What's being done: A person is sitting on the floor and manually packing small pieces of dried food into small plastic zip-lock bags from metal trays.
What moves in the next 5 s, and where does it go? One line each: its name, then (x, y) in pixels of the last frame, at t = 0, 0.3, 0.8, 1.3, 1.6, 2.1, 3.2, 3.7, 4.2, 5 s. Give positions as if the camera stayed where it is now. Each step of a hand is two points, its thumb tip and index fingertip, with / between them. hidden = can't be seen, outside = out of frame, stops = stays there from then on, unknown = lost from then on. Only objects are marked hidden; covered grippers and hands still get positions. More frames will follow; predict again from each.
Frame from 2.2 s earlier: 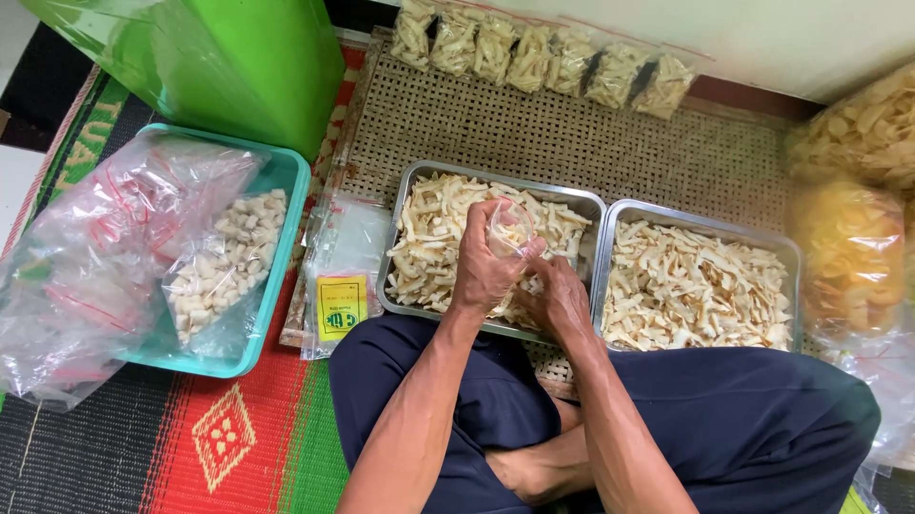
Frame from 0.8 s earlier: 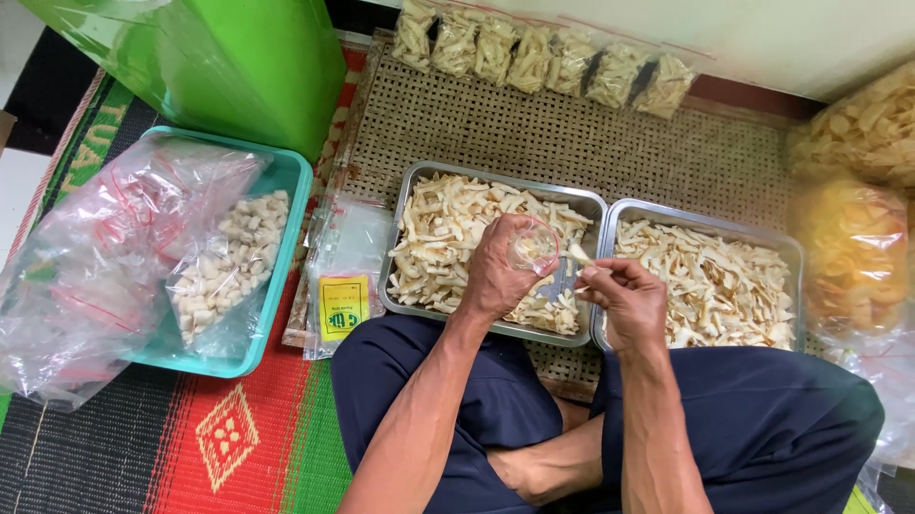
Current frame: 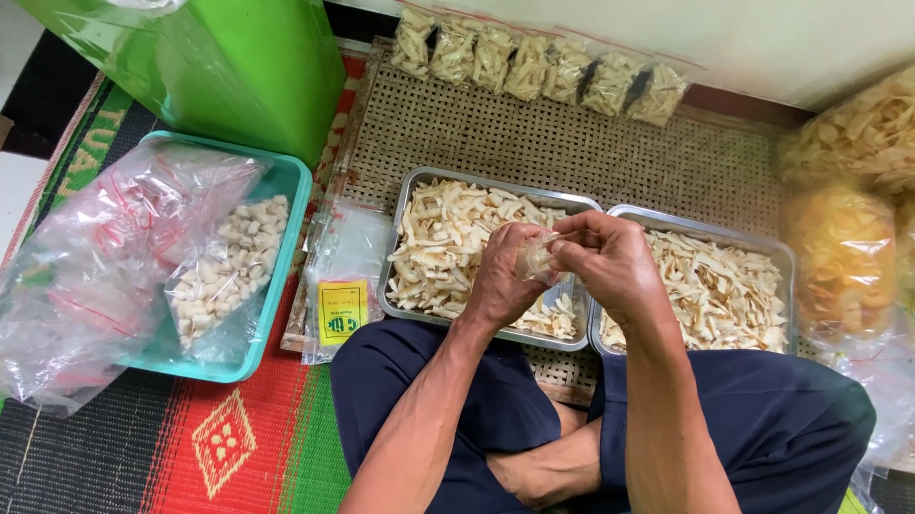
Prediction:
small clear zip-lock bag of dried food: (538, 257) (537, 257) (541, 259) (565, 241) (562, 251) (561, 251) (519, 227) (520, 229) (544, 259) (549, 272)
left hand: (561, 274)/(547, 238) (562, 276)/(545, 235) (567, 275)/(545, 231) (547, 284)/(512, 196) (564, 273)/(520, 194) (572, 271)/(550, 239) (546, 240)/(526, 206) (569, 249)/(532, 205) (574, 278)/(554, 257) (578, 290)/(557, 273)
right hand: (553, 247)/(554, 230) (561, 254)/(551, 237) (556, 244)/(569, 242) (594, 243)/(591, 234) (591, 252)/(594, 240) (576, 259)/(581, 245) (558, 290)/(557, 276) (542, 307)/(541, 300) (595, 253)/(607, 235) (566, 268)/(563, 271)

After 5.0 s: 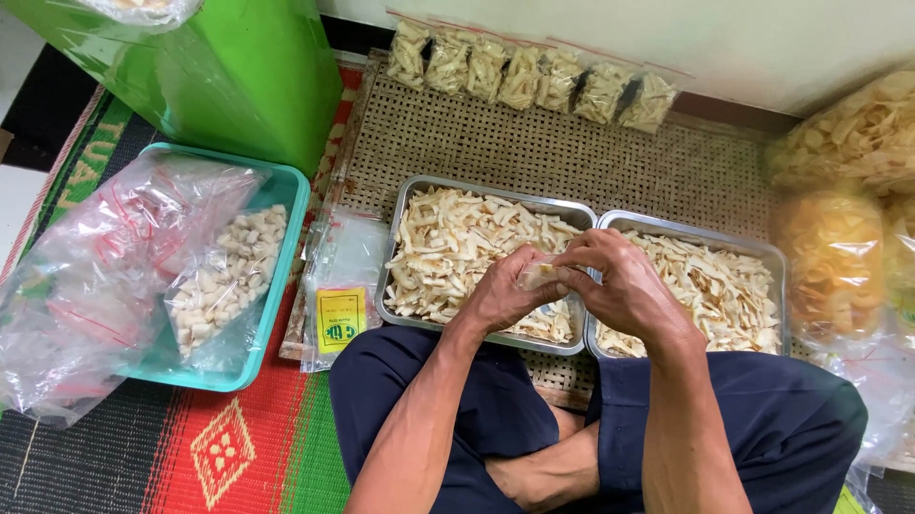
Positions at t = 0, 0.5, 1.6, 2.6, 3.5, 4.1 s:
small clear zip-lock bag of dried food: (543, 276) (544, 276) (544, 279) (530, 256) (534, 268) (536, 275)
left hand: (572, 293)/(551, 276) (570, 299)/(554, 272) (572, 308)/(561, 264) (554, 270)/(536, 248) (559, 294)/(544, 269) (564, 304)/(548, 274)
right hand: (560, 271)/(557, 275) (562, 270)/(557, 272) (558, 286)/(565, 299) (508, 331)/(514, 323) (617, 236)/(631, 233) (548, 247)/(544, 246)

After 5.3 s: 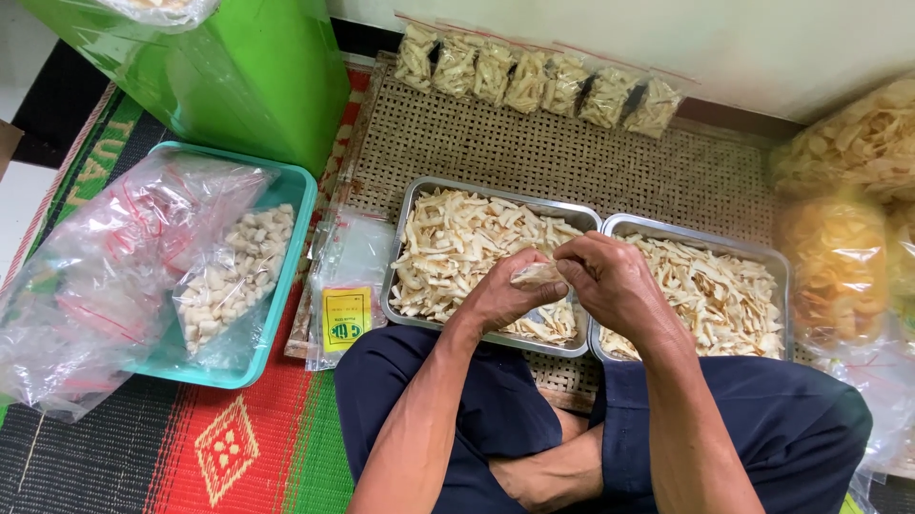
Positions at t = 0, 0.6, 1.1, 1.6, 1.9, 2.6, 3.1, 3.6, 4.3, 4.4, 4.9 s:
left hand: (572, 293)/(557, 278) (572, 292)/(555, 278) (577, 321)/(564, 286) (573, 313)/(558, 290) (571, 307)/(554, 286) stops
right hand: (563, 263)/(555, 263) (573, 272)/(560, 267) (553, 278)/(548, 275) (556, 270)/(550, 263) (568, 276)/(559, 272) (558, 271)/(558, 265) (561, 289)/(564, 289) (573, 273)/(575, 281) (567, 279)/(562, 280) (563, 289)/(558, 284) (562, 282)/(566, 282)

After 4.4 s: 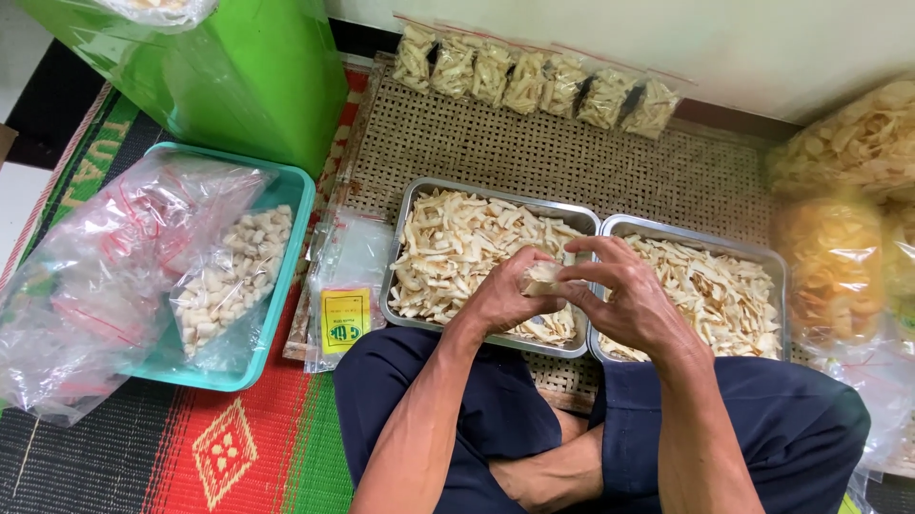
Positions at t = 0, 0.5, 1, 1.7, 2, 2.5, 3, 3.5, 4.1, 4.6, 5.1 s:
small clear zip-lock bag of dried food: (543, 277) (547, 275) (538, 257) (498, 237) (502, 236) (531, 255) (530, 257) (532, 263) (542, 264) (542, 252) (551, 262)
left hand: (565, 308)/(556, 270) (565, 308)/(560, 266) (572, 296)/(544, 226) (544, 255)/(508, 228) (547, 255)/(510, 225) (567, 281)/(531, 232) (556, 273)/(533, 240) (566, 283)/(539, 243) (577, 294)/(539, 233) (574, 297)/(535, 231) (586, 297)/(563, 261)
right hand: (562, 289)/(557, 284) (561, 282)/(565, 282) (541, 286)/(545, 273) (550, 331)/(550, 304) (539, 320)/(537, 314) (583, 271)/(592, 263) (546, 266)/(551, 247) (545, 262)/(546, 256) (563, 247)/(567, 260) (563, 262)/(562, 267) (580, 260)/(577, 266)

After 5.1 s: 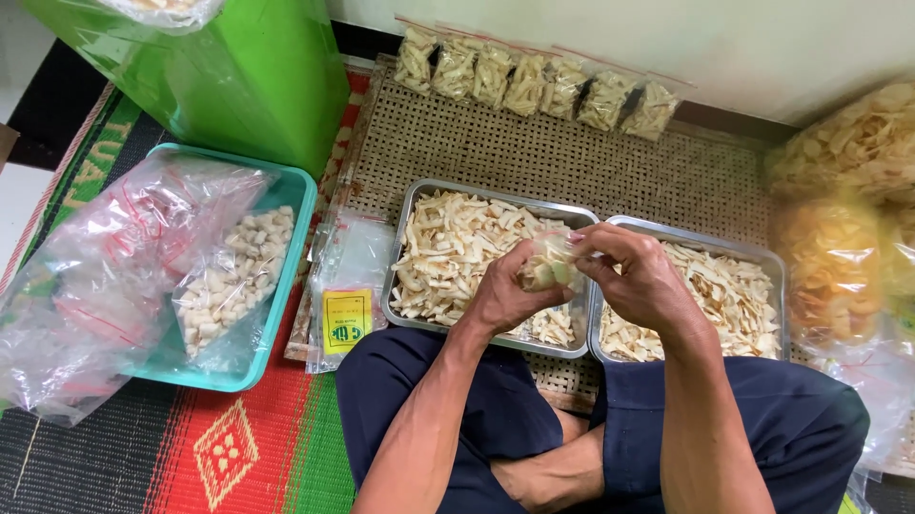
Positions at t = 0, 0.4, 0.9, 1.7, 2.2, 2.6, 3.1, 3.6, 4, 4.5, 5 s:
small clear zip-lock bag of dried food: (552, 263) (557, 273) (557, 292) (550, 282) (540, 275) (539, 273) (544, 280) (545, 279) (541, 279) (544, 278) (539, 272)
left hand: (587, 297)/(564, 262) (562, 265)/(558, 267) (546, 265)/(560, 264) (589, 316)/(542, 246) (570, 289)/(546, 251) (552, 295)/(536, 255) (566, 298)/(546, 260) (563, 297)/(548, 256) (563, 300)/(548, 258) (567, 298)/(552, 254) (577, 298)/(540, 248)
right hand: (580, 260)/(577, 266) (585, 258)/(585, 252) (585, 262)/(587, 258) (556, 281)/(558, 273) (554, 270)/(553, 259) (592, 256)/(591, 264) (535, 301)/(541, 314) (591, 284)/(599, 273) (552, 265)/(554, 257) (549, 273)/(549, 266) (546, 292)/(555, 298)

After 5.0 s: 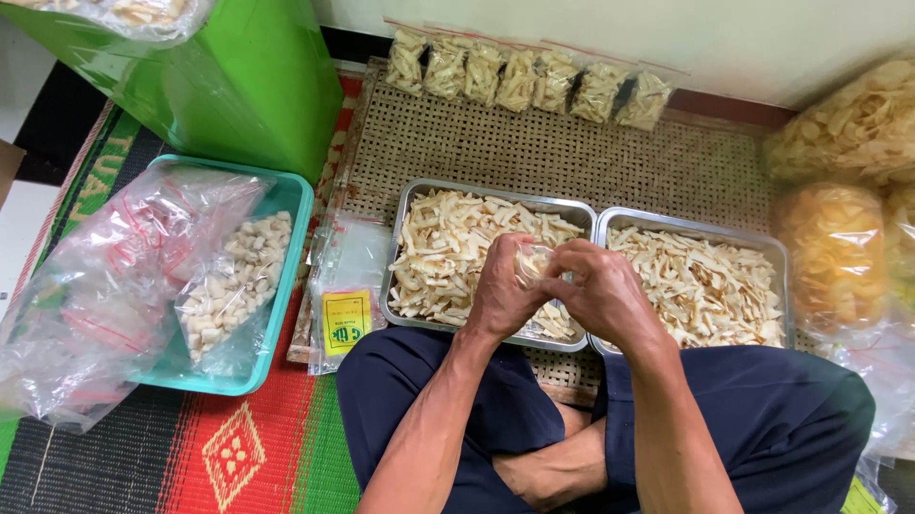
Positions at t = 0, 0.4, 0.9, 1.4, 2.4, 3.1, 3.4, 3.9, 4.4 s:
small clear zip-lock bag of dried food: (533, 264) (547, 277) (541, 283) (535, 282) (539, 295) (541, 303) (541, 303) (540, 294) (543, 282)
left hand: (570, 289)/(533, 241) (551, 265)/(550, 245) (525, 249)/(534, 247) (522, 246)/(526, 252) (527, 252)/(520, 263) (543, 267)/(536, 269) (551, 271)/(544, 279) (542, 267)/(533, 274) (536, 251)/(529, 233)
right hand: (540, 284)/(550, 289) (574, 263)/(566, 261) (569, 266)/(573, 262) (563, 264)/(569, 261) (561, 266)/(562, 269) (545, 270)/(549, 272) (547, 275)/(552, 278) (565, 270)/(577, 282) (536, 306)/(547, 283)

